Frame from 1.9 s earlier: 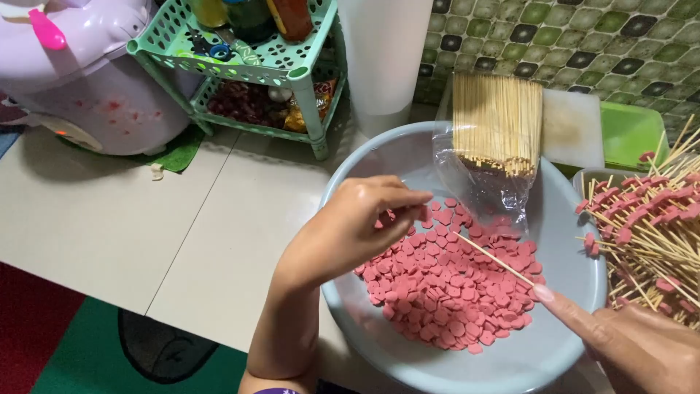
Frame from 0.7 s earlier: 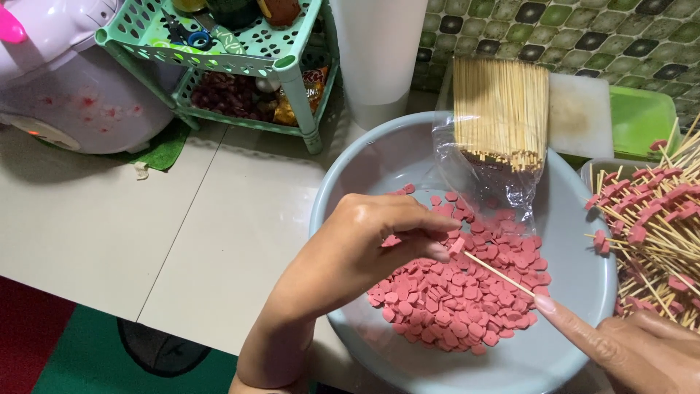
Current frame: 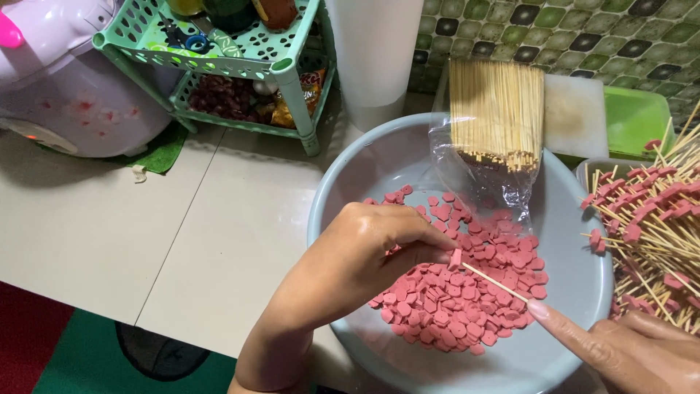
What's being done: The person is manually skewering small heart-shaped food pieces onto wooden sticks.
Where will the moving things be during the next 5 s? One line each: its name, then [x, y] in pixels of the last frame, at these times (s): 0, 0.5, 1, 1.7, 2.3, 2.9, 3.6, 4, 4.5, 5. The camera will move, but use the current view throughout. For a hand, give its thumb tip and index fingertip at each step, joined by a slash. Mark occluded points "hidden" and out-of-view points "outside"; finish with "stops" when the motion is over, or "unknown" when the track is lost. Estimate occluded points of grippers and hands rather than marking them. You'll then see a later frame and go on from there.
wooden skewer: [512, 292] [536, 295] outside outside hidden hidden hidden hidden hidden hidden
wooden skewer: hidden hidden hidden hidden hidden hidden hidden [661, 291] [624, 327] [606, 292]
left hand: [438, 261]/[448, 249] [443, 263]/[462, 247] [442, 278]/[464, 238] [467, 286]/[466, 249] [472, 158]/[469, 164] [465, 160]/[463, 171] [464, 168]/[464, 184] [619, 347]/[642, 341] unknown
right hand: [584, 360]/[539, 314] [608, 359]/[587, 311] outside outside outside outside outside outside [634, 382]/[622, 357] [629, 366]/[606, 336]

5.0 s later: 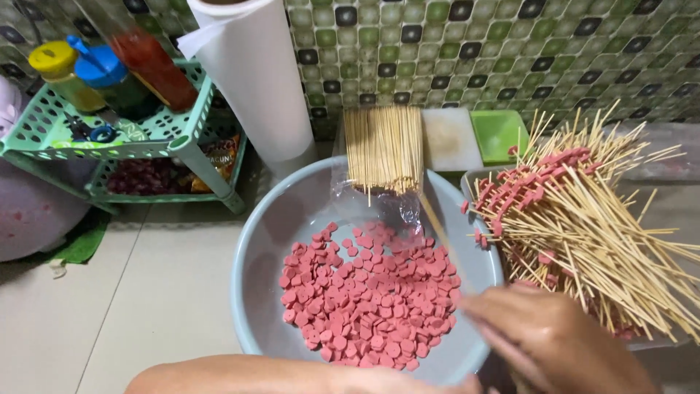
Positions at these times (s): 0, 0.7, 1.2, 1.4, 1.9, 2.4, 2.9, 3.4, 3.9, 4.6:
wooden skewer: [457, 274] [520, 260] [484, 291] [456, 282] [437, 316] [430, 322] [428, 322] [428, 325] [433, 324] [595, 215]
pink food slice: hidden hidden hidden [353, 304] [348, 286] [356, 297] [363, 305] [371, 310] [379, 304] hidden
right hand: [483, 328]/[464, 309] [540, 322]/[513, 286] [545, 361]/[490, 311] [543, 364]/[478, 304] [518, 366]/[466, 316] [514, 369]/[456, 319] [515, 367]/[453, 319] [509, 367]/[454, 322] [516, 370]/[461, 323] [637, 251]/[638, 239]

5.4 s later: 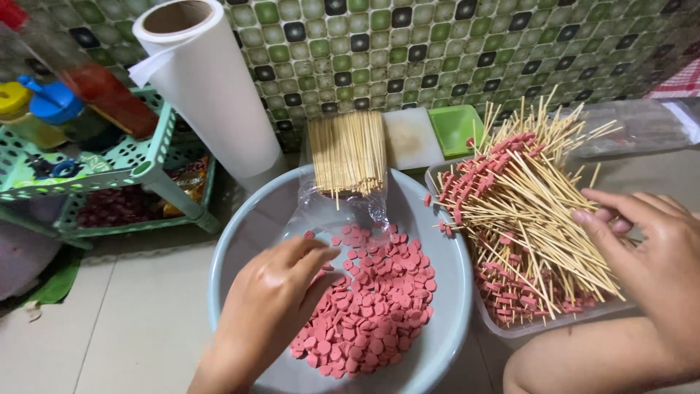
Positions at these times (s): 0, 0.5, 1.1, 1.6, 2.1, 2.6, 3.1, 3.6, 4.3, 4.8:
wooden skewer: hidden hidden [459, 284] [477, 254] [426, 273] [429, 305] [429, 305] [428, 304] [429, 303] [411, 297]
pink food slice: hidden hidden hidden hidden hidden [310, 281] [313, 283] [316, 284] [325, 286] [325, 280]
left hand: [336, 274]/[333, 251] [342, 208]/[340, 205] [436, 352]/[438, 350] [327, 269]/[326, 267] [337, 270]/[353, 250] [306, 298]/[311, 267] [313, 300]/[310, 273] [318, 300]/[313, 275] [318, 296]/[326, 254] [323, 292]/[330, 241]
right hand: [583, 224]/[587, 195] [540, 279]/[530, 229] [485, 351]/[473, 336] [523, 330]/[489, 298] [524, 340]/[468, 288] [511, 334]/[472, 315] [512, 342]/[466, 310] [505, 346]/[463, 311] [504, 348]/[460, 313] [488, 341]/[444, 304]

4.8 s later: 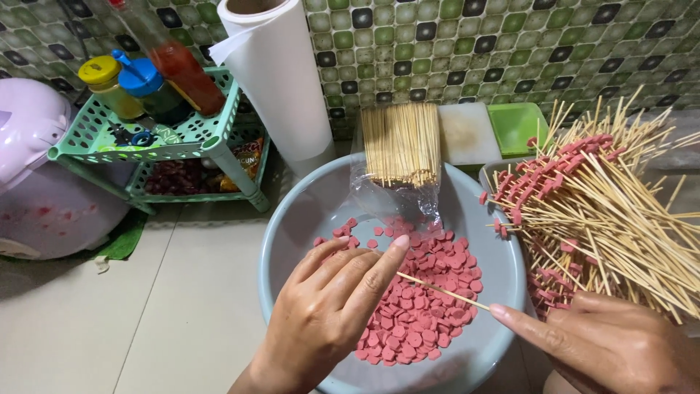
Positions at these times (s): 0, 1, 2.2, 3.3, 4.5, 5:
wooden skewer: [465, 300] [638, 211] hidden hidden hidden hidden
wooden skewer: hidden hidden hidden [522, 295] [536, 291] [466, 299]
left hand: [386, 283]/[401, 234] [384, 295]/[379, 234] [386, 188]/[382, 186] [395, 265]/[407, 253] [387, 274]/[392, 264] [357, 275]/[359, 240]
right hand: [547, 355]/[503, 311] [682, 251]/[690, 243] [631, 280]/[625, 236] [569, 327]/[548, 309] [573, 323]/[554, 298] [538, 337]/[501, 300]

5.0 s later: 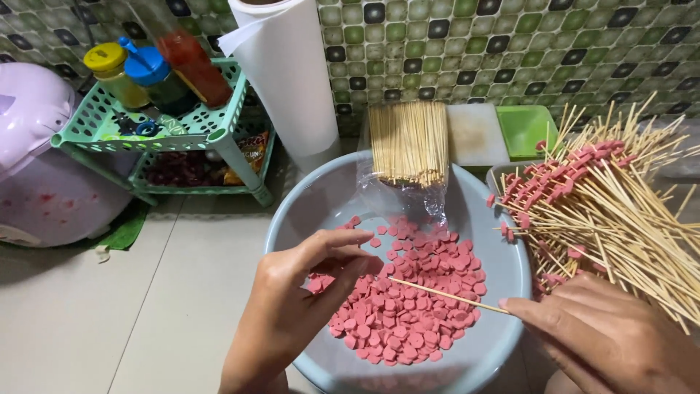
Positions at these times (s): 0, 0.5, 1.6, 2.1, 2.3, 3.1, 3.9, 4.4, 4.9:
wooden skewer: [472, 302] [468, 299] [472, 299] [471, 303] [470, 306] [497, 299] [639, 211] hidden hidden
pink food slice: [373, 266] [380, 271] [390, 271] [393, 276] [395, 280] [392, 278] hidden hidden hidden
left hand: [366, 274]/[369, 238] [375, 281]/[372, 243] [376, 282]/[369, 216] [380, 282]/[381, 222] [386, 285]/[386, 227] [377, 278]/[381, 221] [382, 284]/[378, 221] [392, 254]/[397, 226] [391, 192]/[385, 192]
right hand: [545, 342]/[509, 304] [539, 342]/[501, 297] [534, 341]/[504, 304] [537, 344]/[503, 308] [531, 347]/[501, 308] [573, 332]/[549, 300] [693, 255]/[689, 233] [630, 269]/[629, 234] [594, 297]/[589, 248]

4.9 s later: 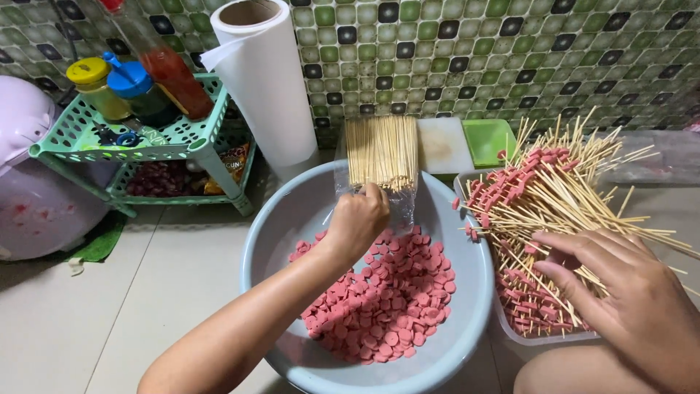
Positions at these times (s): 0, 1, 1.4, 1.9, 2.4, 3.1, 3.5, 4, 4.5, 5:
wooden skewer: hidden [393, 326] [430, 288] [489, 246] [490, 247] [458, 263] [438, 274] [435, 282] [437, 279] [443, 292]
left hand: [370, 196]/[365, 196] [492, 368]/[501, 365] [477, 368]/[489, 364] [367, 312]/[372, 293] [368, 305]/[366, 304] [375, 292]/[381, 287] [360, 269]/[368, 258] [352, 255]/[360, 224] [350, 261]/[351, 222] [347, 279]/[351, 227]
right hand: [546, 282]/[541, 238] [485, 337]/[445, 294] [453, 341]/[441, 334] [511, 318]/[481, 289] [511, 317]/[486, 291] [526, 332]/[475, 287] [512, 325]/[470, 279] [507, 328]/[465, 286] [508, 326]/[468, 282] [510, 335]/[470, 298]

